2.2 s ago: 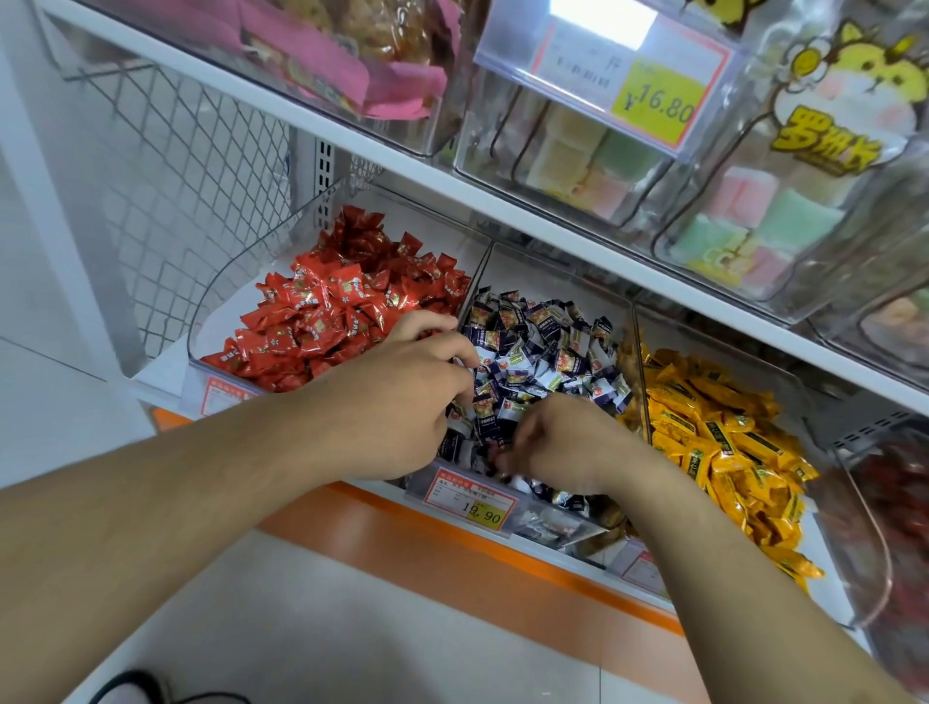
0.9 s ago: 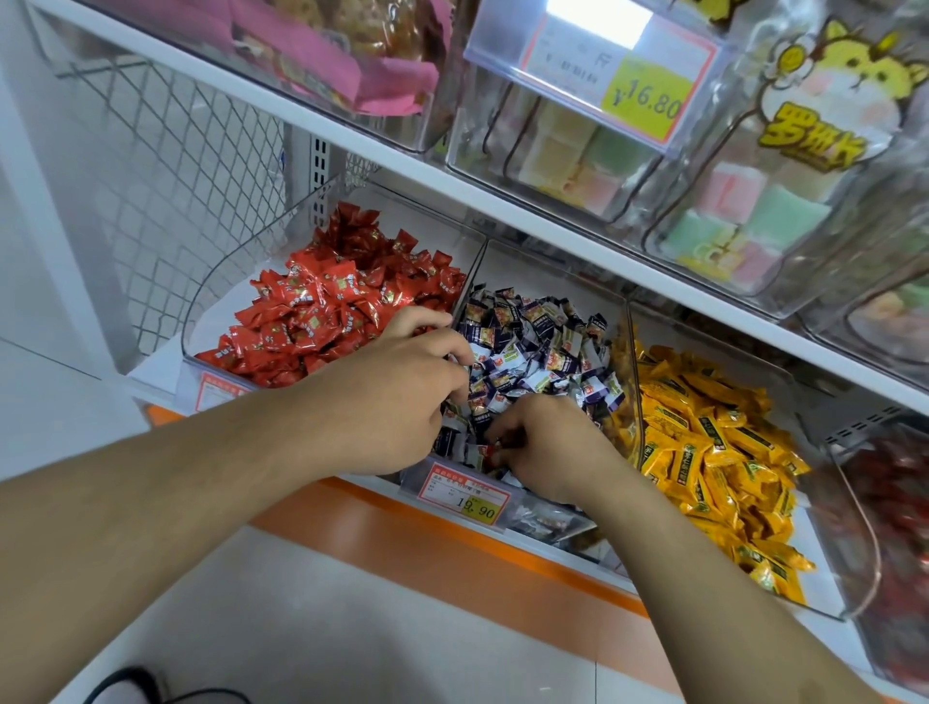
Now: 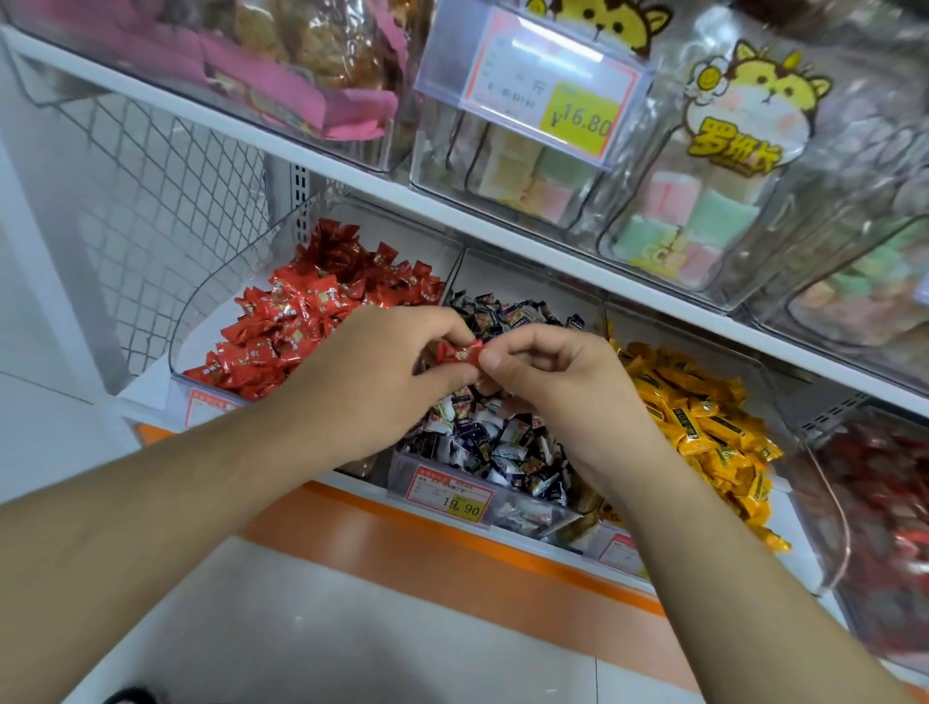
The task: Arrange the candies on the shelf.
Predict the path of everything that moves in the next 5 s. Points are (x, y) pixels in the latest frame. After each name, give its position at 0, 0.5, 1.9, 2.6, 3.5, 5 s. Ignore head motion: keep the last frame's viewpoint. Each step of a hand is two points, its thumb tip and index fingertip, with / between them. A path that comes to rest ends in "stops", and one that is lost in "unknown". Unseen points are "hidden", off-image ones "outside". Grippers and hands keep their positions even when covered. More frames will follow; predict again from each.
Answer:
small red wrapped candy: (462, 353) (400, 383) hidden (405, 369) stops
pile of navy and white wrapped candies: (496, 428) (509, 371) (493, 369) (478, 405) (482, 410) (496, 355)
left hand: (482, 367)/(484, 350) (438, 383)/(459, 333) (432, 379)/(446, 363) (432, 381)/(451, 349) stops
right hand: (489, 357)/(486, 362) (433, 466)/(418, 430) (480, 453)/(468, 437) (482, 365)/(474, 344) (474, 369)/(457, 368) (449, 400)/(445, 376)

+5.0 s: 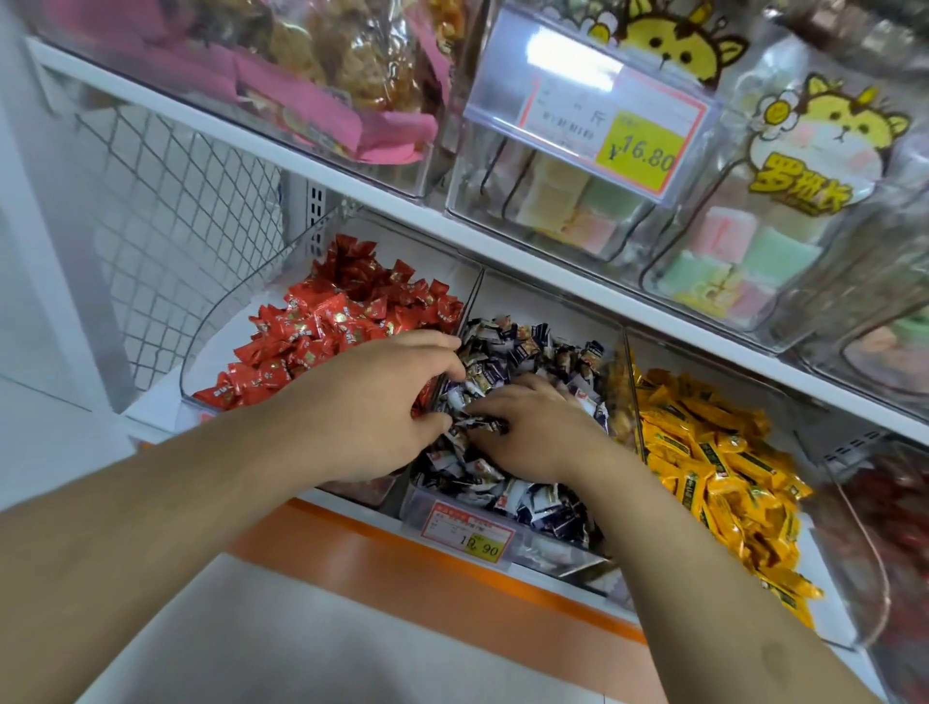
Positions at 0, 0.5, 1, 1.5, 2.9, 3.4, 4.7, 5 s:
pile of navy and white wrapped candies: (515, 380) (498, 425) (593, 445) (558, 433) (531, 440) (510, 451) (505, 449) (529, 444)
left hand: (454, 411)/(473, 370) (458, 409)/(477, 366) (600, 449)/(619, 385) (556, 449)/(556, 422) (540, 406)/(543, 391) (559, 435)/(576, 381) (564, 449)/(564, 407) (554, 455)/(544, 416)
right hand: (466, 427)/(461, 400) (503, 420)/(497, 369) (618, 497)/(629, 395) (628, 503)/(641, 396) stops

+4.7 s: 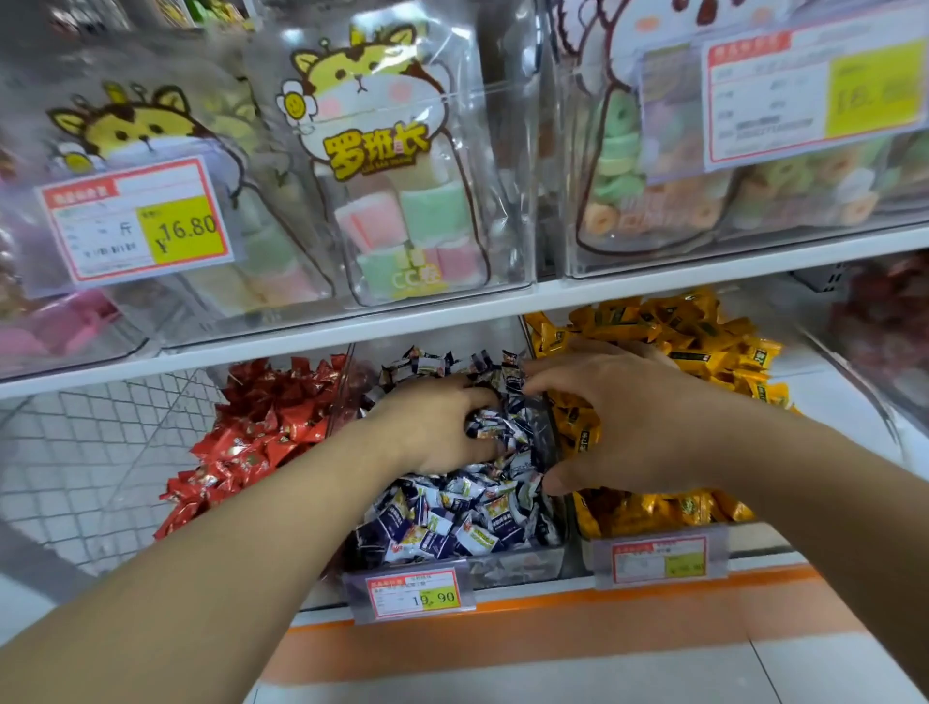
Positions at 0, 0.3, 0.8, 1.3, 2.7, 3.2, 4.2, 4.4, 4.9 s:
pile of navy and white wrapped candies: (457, 476) (470, 461) (467, 487) (468, 484) (486, 482) (477, 470) (452, 426) (438, 419) (468, 485)
left hand: (505, 447)/(498, 402) (487, 463)/(478, 424) (529, 452)/(534, 401) (490, 466)/(502, 436) (499, 433)/(527, 410) (517, 510)/(532, 457) (533, 535)/(544, 498) (535, 530)/(542, 495) (513, 478)/(509, 451)
right hand: (532, 483)/(512, 373) (532, 483)/(513, 374) (534, 482)/(516, 385) stops

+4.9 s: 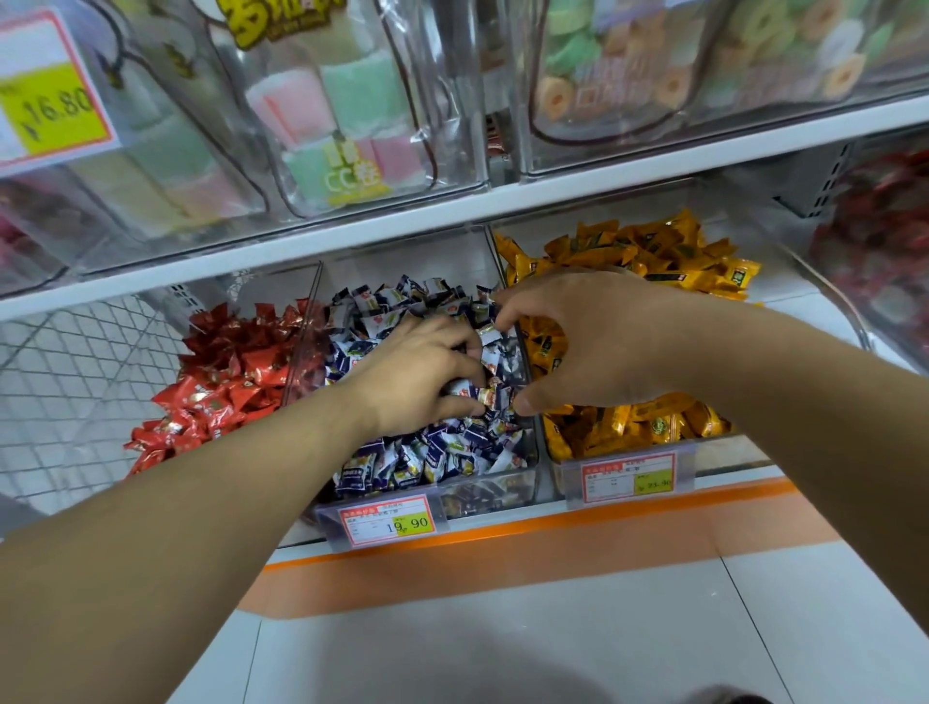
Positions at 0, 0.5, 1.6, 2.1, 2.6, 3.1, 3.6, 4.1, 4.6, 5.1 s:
pile of navy and white wrapped candies: (443, 421) (432, 391) (436, 400) (391, 356) (401, 394) (408, 361) (393, 392) (397, 362) (393, 396) (392, 368)
left hand: (487, 412)/(484, 387) (480, 460)/(515, 408) (420, 393)/(442, 348) (308, 421)/(312, 350) (309, 421)/(324, 364) (313, 421)/(329, 370) (310, 420)/(328, 373) (315, 418)/(332, 372) (303, 419)/(324, 375) (313, 419)/(332, 378)
right hand: (502, 403)/(487, 318) (500, 404)/(487, 317) (495, 403)/(466, 311) (370, 481)/(323, 397) (408, 410)/(390, 382) (344, 493)/(340, 451) (429, 418)/(404, 405) (362, 479)/(331, 428) (441, 432)/(429, 428) (358, 487)/(330, 439)

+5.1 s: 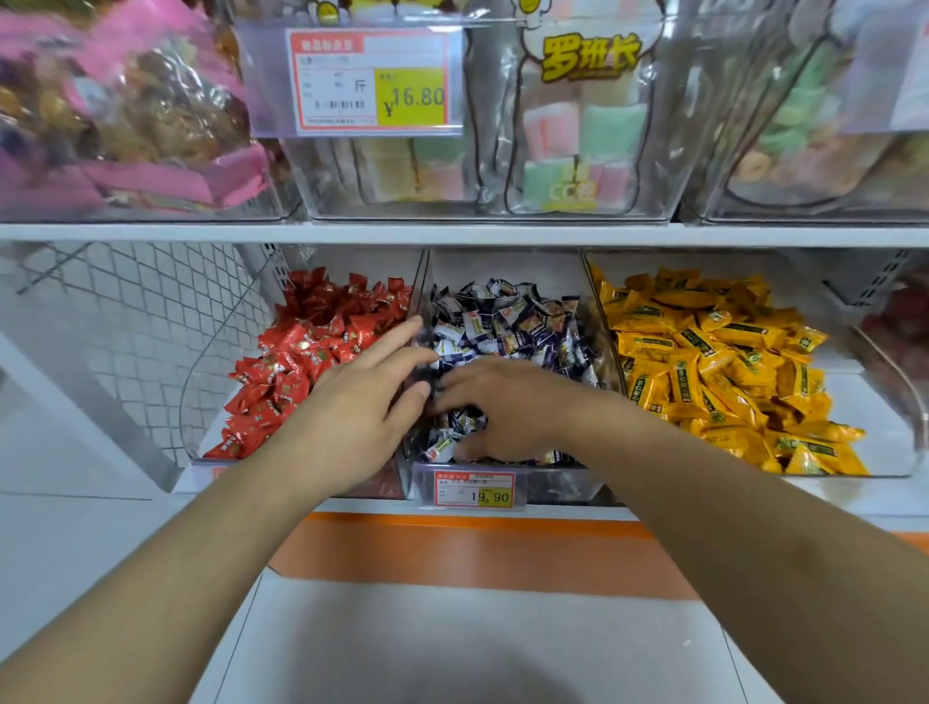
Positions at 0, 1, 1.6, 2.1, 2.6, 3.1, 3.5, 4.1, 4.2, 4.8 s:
pile of navy and white wrapped candies: (496, 356) (491, 385) (490, 350) (512, 333) stops
pile of red wrapped candies: (312, 351) (312, 351) (312, 351) (351, 362) (344, 373) (351, 365) (345, 379) (343, 370) (343, 367) (347, 376)
left hand: (428, 384)/(443, 353) (423, 387)/(441, 356) (424, 373)/(438, 325) (380, 418)/(382, 328) (362, 377)/(370, 300) (379, 432)/(386, 401) (356, 402)/(359, 380) (359, 400)/(387, 381) (386, 435)/(402, 402) (342, 404)/(353, 384)
right hand: (448, 453)/(422, 407) (528, 389)/(507, 378) (472, 410)/(456, 360) (385, 422)/(347, 384) (395, 419)/(366, 404) (405, 424)/(369, 409) (411, 422)/(370, 407) (410, 425)/(366, 405) (409, 425)/(365, 402) (417, 426)/(370, 408)

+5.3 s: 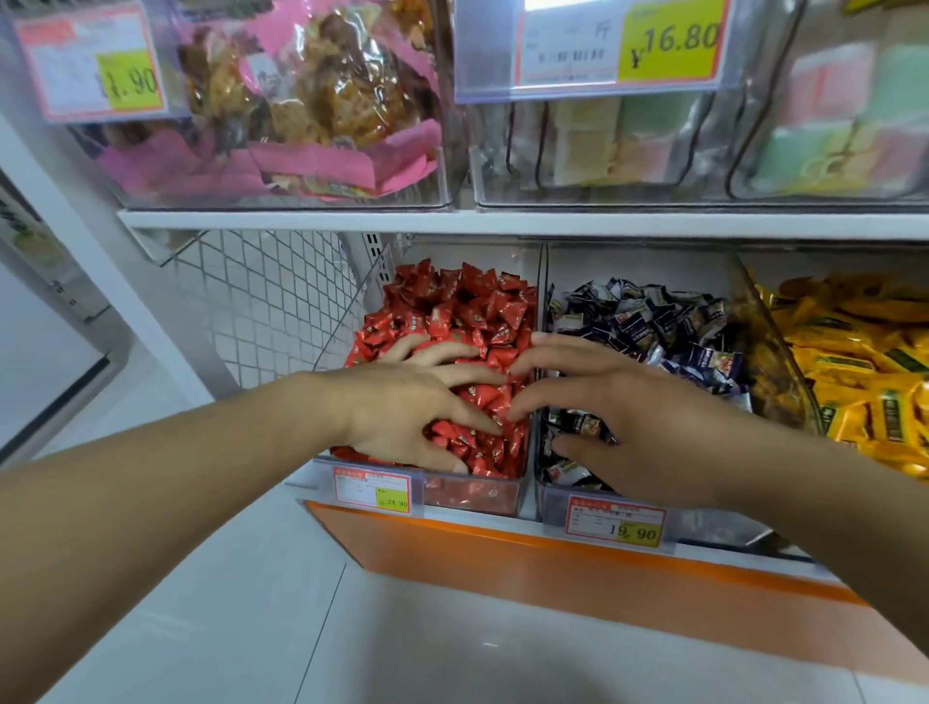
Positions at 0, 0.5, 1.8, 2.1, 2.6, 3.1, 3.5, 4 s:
pile of red wrapped candies: (447, 370) (445, 374) (413, 358) (418, 381) (391, 402) (417, 387) (417, 390) (398, 384)
left hand: (465, 470)/(500, 431) (467, 431)/(479, 401) (317, 376)/(334, 325) (317, 376)/(339, 329) (316, 370)/(341, 329) (318, 371)/(339, 332) (319, 370)/(338, 331) (336, 372)/(338, 316)
right hand: (551, 441)/(502, 418) (559, 443)/(508, 419) (376, 457)/(340, 416) (417, 439)/(394, 413) (411, 430)/(369, 386) (423, 445)/(420, 425) (441, 435)/(425, 420) (435, 409)/(408, 372)

